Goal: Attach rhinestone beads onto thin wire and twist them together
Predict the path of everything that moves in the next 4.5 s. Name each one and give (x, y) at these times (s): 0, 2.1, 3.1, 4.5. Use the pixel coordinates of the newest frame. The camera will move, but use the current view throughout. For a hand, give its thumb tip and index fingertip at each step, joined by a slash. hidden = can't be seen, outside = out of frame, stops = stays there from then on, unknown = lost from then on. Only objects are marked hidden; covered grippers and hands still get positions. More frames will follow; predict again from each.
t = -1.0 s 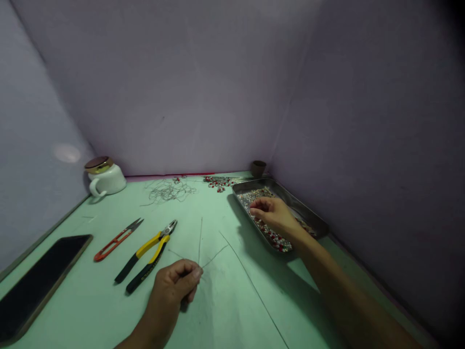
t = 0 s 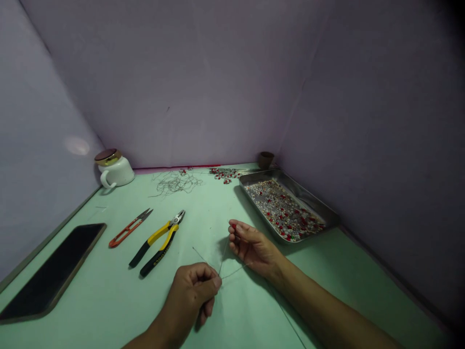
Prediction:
thin branched wire piece: (219, 276) hidden (220, 280) (216, 250)
small white bead: hidden hidden (231, 230) (216, 253)
right hand: (235, 227)/(231, 223) (276, 210)/(274, 210) (234, 230)/(232, 227) (219, 263)/(213, 251)

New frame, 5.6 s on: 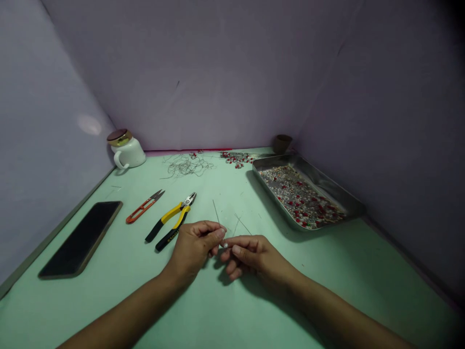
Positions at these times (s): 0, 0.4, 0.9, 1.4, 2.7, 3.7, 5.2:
thin branched wire piece: (224, 239) (227, 244) (227, 244) (219, 260) (237, 242) (227, 265) (230, 263)
left hand: (228, 231)/(226, 237) (233, 238)/(232, 245) (223, 240)/(219, 253) (213, 246)/(214, 254) (219, 239)/(217, 253) (232, 260)/(223, 261) (232, 245)/(240, 231)
right hand: (231, 250)/(219, 248) (226, 252)/(221, 262) (225, 254)/(232, 269) (225, 275)/(227, 293) (231, 245)/(230, 253) (222, 285)/(231, 296) (229, 285)/(225, 295)

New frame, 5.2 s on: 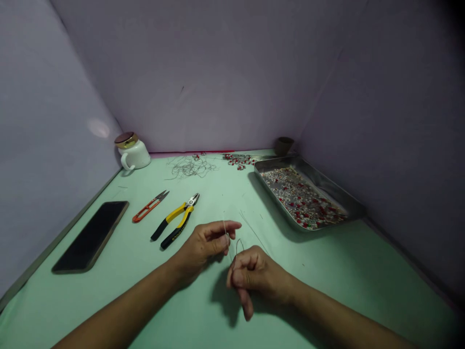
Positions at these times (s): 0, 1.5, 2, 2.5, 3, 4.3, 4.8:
thin branched wire piece: (232, 260) (228, 242) (233, 241) (233, 248) (233, 248) (232, 239) (231, 241)
left hand: (235, 243)/(242, 230) (234, 237)/(228, 247) (236, 237)/(230, 243) (232, 253)/(241, 244) (231, 250)/(234, 251) (235, 241)/(234, 249) (233, 240)/(230, 246)
right hand: (231, 280)/(228, 290) (236, 249)/(225, 257) (228, 250)/(231, 256) (231, 258)/(234, 261) (229, 258)/(234, 261) (228, 249)/(228, 248) (230, 248)/(231, 252)

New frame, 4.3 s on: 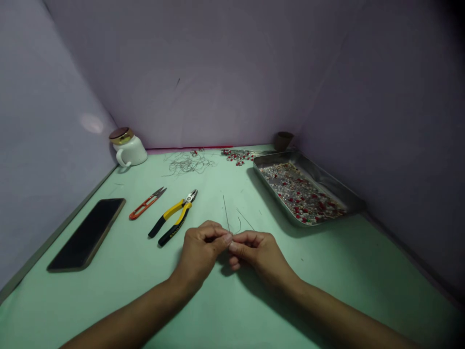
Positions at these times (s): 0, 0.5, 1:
right hand: (226, 245)/(227, 245) (228, 245)/(230, 248) (238, 234)/(241, 238)

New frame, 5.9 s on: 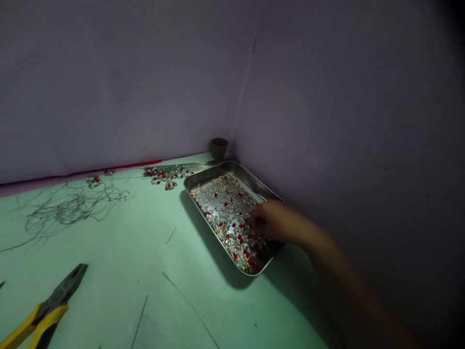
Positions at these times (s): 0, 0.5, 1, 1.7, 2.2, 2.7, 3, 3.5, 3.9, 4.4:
right hand: (261, 230)/(255, 234) (253, 243)/(244, 245) (256, 246)/(257, 250) (145, 304)/(149, 289) (149, 314)/(153, 289) (150, 313)/(154, 288) stops

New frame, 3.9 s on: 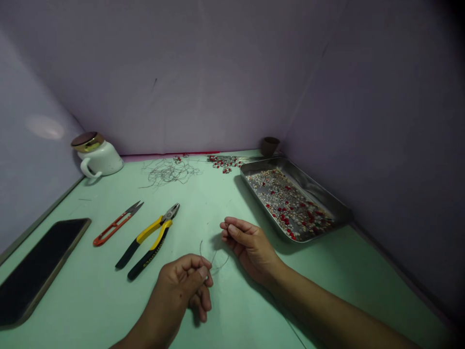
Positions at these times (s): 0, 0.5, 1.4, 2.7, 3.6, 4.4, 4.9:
thin branched wire piece: (211, 269) (210, 269) (203, 251) (202, 257) (202, 263) stops
small white bead: (206, 277) (206, 277) (202, 262) hidden hidden hidden hidden
small rhinestone bead: (225, 231) (225, 232) (204, 256) (204, 265) hidden hidden hidden
left hand: (213, 265)/(211, 274) (211, 265)/(210, 273) (207, 251)/(206, 255) (203, 248)/(200, 258) (176, 262)/(186, 270) (185, 254)/(201, 249) (191, 259)/(195, 266)
right hand: (228, 227)/(227, 220) (228, 228)/(228, 221) (217, 246)/(211, 230) (204, 272)/(203, 264) (199, 273)/(205, 273) (192, 283)/(203, 285) (198, 271)/(207, 272)

